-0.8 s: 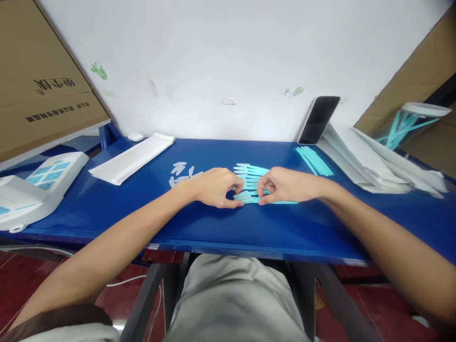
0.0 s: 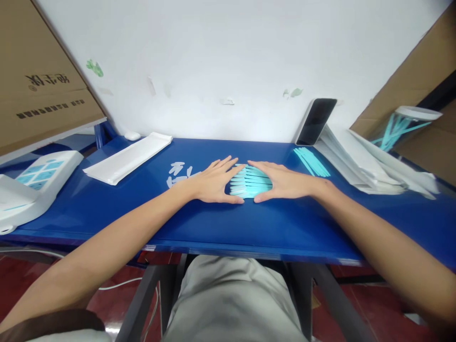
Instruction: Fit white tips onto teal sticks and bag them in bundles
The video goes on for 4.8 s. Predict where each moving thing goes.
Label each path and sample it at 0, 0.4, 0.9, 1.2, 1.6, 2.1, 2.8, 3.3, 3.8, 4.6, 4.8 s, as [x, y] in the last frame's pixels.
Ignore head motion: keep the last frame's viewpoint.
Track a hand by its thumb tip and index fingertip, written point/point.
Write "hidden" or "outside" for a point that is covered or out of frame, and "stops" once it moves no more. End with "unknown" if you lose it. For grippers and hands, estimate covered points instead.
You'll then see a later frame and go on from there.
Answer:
left hand: [245, 204]/[245, 165] [245, 205]/[245, 165] [244, 204]/[244, 168] [245, 204]/[246, 173] [245, 204]/[247, 174] [244, 202]/[247, 175] [242, 198]/[248, 172] [241, 197]/[248, 173] [242, 192]/[242, 172] stops
right hand: [253, 202]/[247, 160] [252, 201]/[244, 168] [252, 201]/[242, 175] [253, 201]/[242, 180] [253, 200]/[244, 186] [253, 198]/[246, 175] [252, 197]/[247, 176] [252, 197]/[245, 176] [251, 191]/[246, 175] [251, 193]/[247, 179] [251, 193]/[247, 179]

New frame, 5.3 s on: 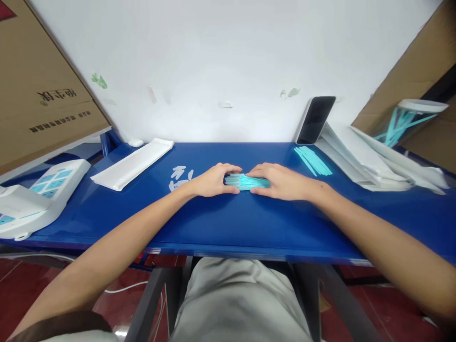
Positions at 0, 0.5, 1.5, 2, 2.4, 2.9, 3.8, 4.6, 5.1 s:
bundle of white-tipped teal sticks: [248, 181] [242, 177] [243, 177] [242, 178] [241, 178] [242, 179] [240, 179] [278, 151] [280, 149]
left hand: [241, 193]/[244, 172] [236, 186]/[247, 162] [240, 186]/[233, 164] [242, 186]/[237, 165] [240, 187]/[236, 170] [240, 190]/[234, 173] [237, 187]/[231, 183] [182, 150]/[172, 140] unknown
right hand: [252, 191]/[244, 182] [246, 184]/[234, 172] [245, 184]/[240, 178] [244, 184]/[239, 181] [244, 184]/[240, 182] [243, 186]/[235, 172] [242, 188]/[242, 184] [258, 147]/[266, 161] [260, 147]/[267, 156]

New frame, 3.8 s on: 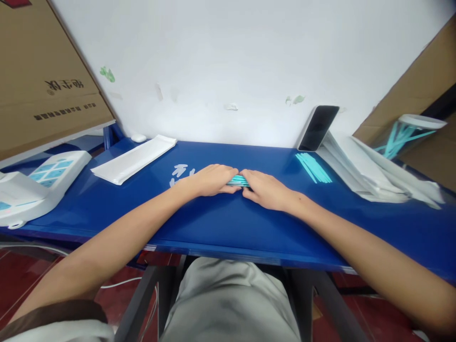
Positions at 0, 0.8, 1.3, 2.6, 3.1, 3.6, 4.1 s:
bundle of white-tipped teal sticks: [240, 181] [281, 155] [283, 153] [277, 160] [279, 156] [265, 168] hidden
long white bag: [135, 159] [135, 159] hidden [203, 131] [218, 158] [215, 167] [193, 158]
left hand: [237, 188]/[231, 184] [184, 149]/[174, 137] unknown
right hand: [242, 189]/[242, 186] [261, 150]/[267, 164] [263, 150]/[269, 160] [255, 160]/[266, 166] [265, 158]/[273, 164] [265, 169]/[264, 169] [256, 166]/[235, 148]

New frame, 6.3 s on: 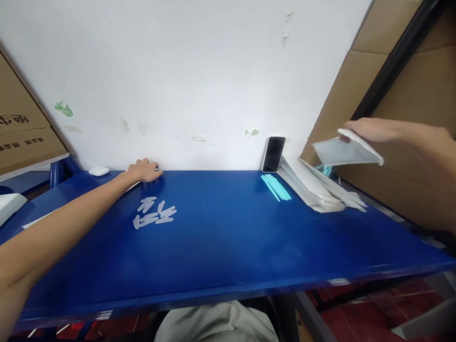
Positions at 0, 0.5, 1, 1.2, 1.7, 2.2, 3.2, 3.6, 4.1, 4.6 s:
bunch of bare teal sticks: [276, 187] [276, 187] [276, 187] [276, 187] [269, 183] [226, 195] [221, 207] stops
left hand: [164, 171]/[159, 167] [153, 173]/[145, 168] [145, 171]/[139, 165] [144, 169]/[145, 169] [134, 166]/[135, 176] [177, 179]/[174, 191] [191, 197]/[185, 209] [201, 214]/[209, 209] [202, 217]/[208, 213] [201, 216]/[207, 214]

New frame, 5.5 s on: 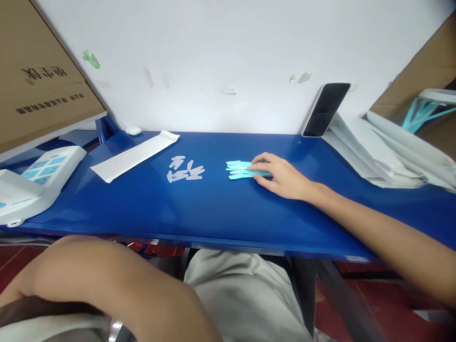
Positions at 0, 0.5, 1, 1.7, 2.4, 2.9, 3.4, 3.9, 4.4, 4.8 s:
right hand: [255, 176]/[243, 171] [253, 178]/[245, 174] [254, 176]/[245, 168] [251, 175]/[248, 161] [250, 178]/[244, 168] [251, 180]/[247, 177] [250, 180]/[247, 175] [254, 177]/[254, 174] [255, 183]/[247, 179] [254, 187]/[244, 181]

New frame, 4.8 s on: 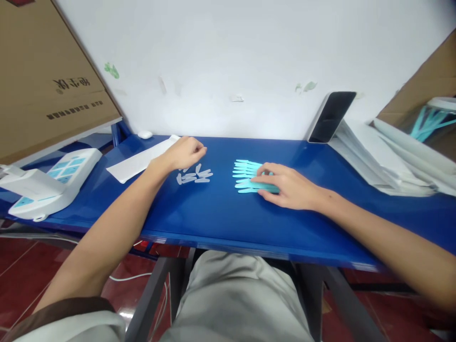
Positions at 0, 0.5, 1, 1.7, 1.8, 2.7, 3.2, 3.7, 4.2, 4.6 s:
small translucent white tip: [203, 181] [201, 181] [224, 186] [225, 188] [227, 187] [238, 180] [245, 181] stops
single teal stick: [256, 190] [255, 186] [255, 185] [256, 186] [256, 186] [260, 179] stops
left hand: [204, 151]/[196, 160] [209, 182]/[199, 171] [232, 190]/[222, 182] [227, 193]/[220, 189] [227, 189]/[223, 187] [237, 183]/[231, 184] [250, 185]/[243, 195] [250, 183]/[237, 193] [254, 182]/[236, 190] [254, 183]/[236, 190]
right hand: [260, 191]/[250, 185] [258, 189]/[247, 184] [259, 188]/[252, 187] [261, 189]/[258, 190] [262, 189]/[257, 190] [270, 182]/[262, 182] [266, 175]/[266, 183] [264, 179]/[269, 189] [263, 180]/[274, 191] [262, 181]/[274, 192]

